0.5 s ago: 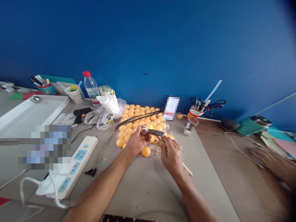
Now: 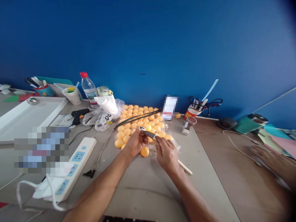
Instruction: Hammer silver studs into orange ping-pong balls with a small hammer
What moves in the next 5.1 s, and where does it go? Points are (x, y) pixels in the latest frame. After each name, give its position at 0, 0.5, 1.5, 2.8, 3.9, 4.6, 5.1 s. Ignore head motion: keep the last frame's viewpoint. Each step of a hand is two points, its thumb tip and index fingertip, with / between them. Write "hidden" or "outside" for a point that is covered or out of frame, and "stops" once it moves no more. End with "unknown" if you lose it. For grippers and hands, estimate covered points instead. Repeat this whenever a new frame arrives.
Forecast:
small hammer with wooden handle: (168, 150) (168, 150) (168, 150) (173, 150) (171, 150) (171, 150) (185, 148)
left hand: (140, 124)/(145, 131) (139, 124)/(145, 132) (141, 124)/(146, 131) (139, 123)/(143, 132) (142, 125)/(144, 130) (144, 128)/(145, 131) (143, 128)/(144, 123)
right hand: (158, 142)/(155, 137) (159, 142)/(154, 137) (159, 142)/(155, 136) (165, 141)/(161, 137) (162, 141)/(158, 135) (162, 141)/(158, 135) (174, 133)/(173, 129)

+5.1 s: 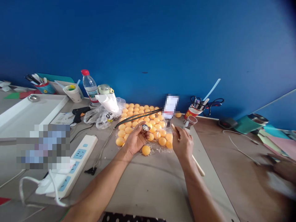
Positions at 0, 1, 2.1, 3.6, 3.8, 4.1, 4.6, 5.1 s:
small hammer with wooden handle: (186, 147) (192, 152) (189, 152) stops
orange ping-pong ball with silver studs: (145, 129) (146, 129) (147, 131) hidden hidden (151, 133) (153, 132) (154, 133)
left hand: (143, 126)/(145, 122) (146, 128)/(147, 126) (151, 133)/(149, 125) unknown
right hand: (175, 132)/(174, 128) (178, 136)/(177, 134) (160, 150)/(156, 151) (159, 139)/(159, 139) (157, 139)/(157, 140) (158, 139)/(158, 138) (158, 138)/(159, 136) (158, 139)/(159, 139)

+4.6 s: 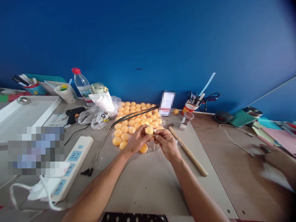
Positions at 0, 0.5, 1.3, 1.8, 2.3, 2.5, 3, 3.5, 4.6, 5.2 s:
right hand: (155, 136)/(155, 134) (154, 137)/(155, 137) (156, 136)/(156, 136) (155, 137)/(155, 136) (155, 137)/(155, 137) (155, 137)/(155, 137) (155, 137)/(156, 137) (154, 137)/(157, 136) (157, 139)/(153, 139) (153, 142)/(148, 141)

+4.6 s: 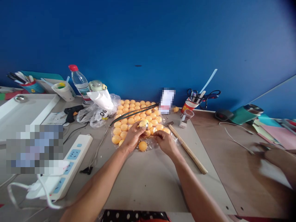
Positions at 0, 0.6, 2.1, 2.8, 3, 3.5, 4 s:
orange ping-pong ball with silver studs: (143, 125) (143, 126) (145, 126) (147, 127) (148, 127) (149, 129) (150, 129)
left hand: (147, 127)/(145, 125) (147, 128)/(144, 125) (148, 129)/(147, 119) (149, 130)/(149, 122) (149, 131)/(148, 122) (150, 132)/(151, 124) (151, 133)/(152, 124)
right hand: (156, 137)/(153, 137) (153, 141)/(147, 139) (156, 133)/(155, 132) (157, 132)/(157, 132) (155, 134)/(156, 132) (154, 134)/(155, 134) (154, 134)/(155, 134)

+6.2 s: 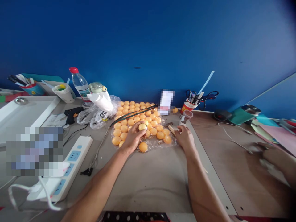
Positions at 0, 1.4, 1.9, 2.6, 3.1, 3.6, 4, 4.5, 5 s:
small hammer with wooden handle: (185, 147) (176, 137) (164, 142) (166, 140) (164, 142) (165, 141) (164, 142) (165, 141) (166, 140)
left hand: (147, 129)/(145, 124) (139, 124)/(139, 119) (141, 125)/(139, 117) (142, 126)/(140, 117) (142, 126)/(140, 117) stops
right hand: (176, 130)/(176, 127) (173, 129)/(169, 131) (158, 135)/(158, 140) (160, 135)/(160, 140) (158, 135)/(159, 142) (159, 134)/(158, 138) (158, 136)/(156, 140) (160, 135)/(158, 139) (162, 134)/(162, 140)

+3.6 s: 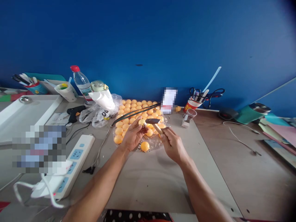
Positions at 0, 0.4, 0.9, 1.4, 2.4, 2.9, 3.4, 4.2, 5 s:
left hand: (143, 125)/(142, 116) (143, 125)/(141, 116) (143, 125)/(142, 117) (141, 124)/(142, 116) (141, 123)/(143, 116) (141, 123)/(142, 116) (139, 122)/(142, 119) (143, 124)/(145, 120) (138, 120)/(143, 119)
right hand: (161, 134)/(160, 137) (160, 136)/(158, 139) (162, 135)/(160, 139) (164, 133)/(164, 139) (161, 134)/(164, 142) (160, 134)/(162, 142) stops

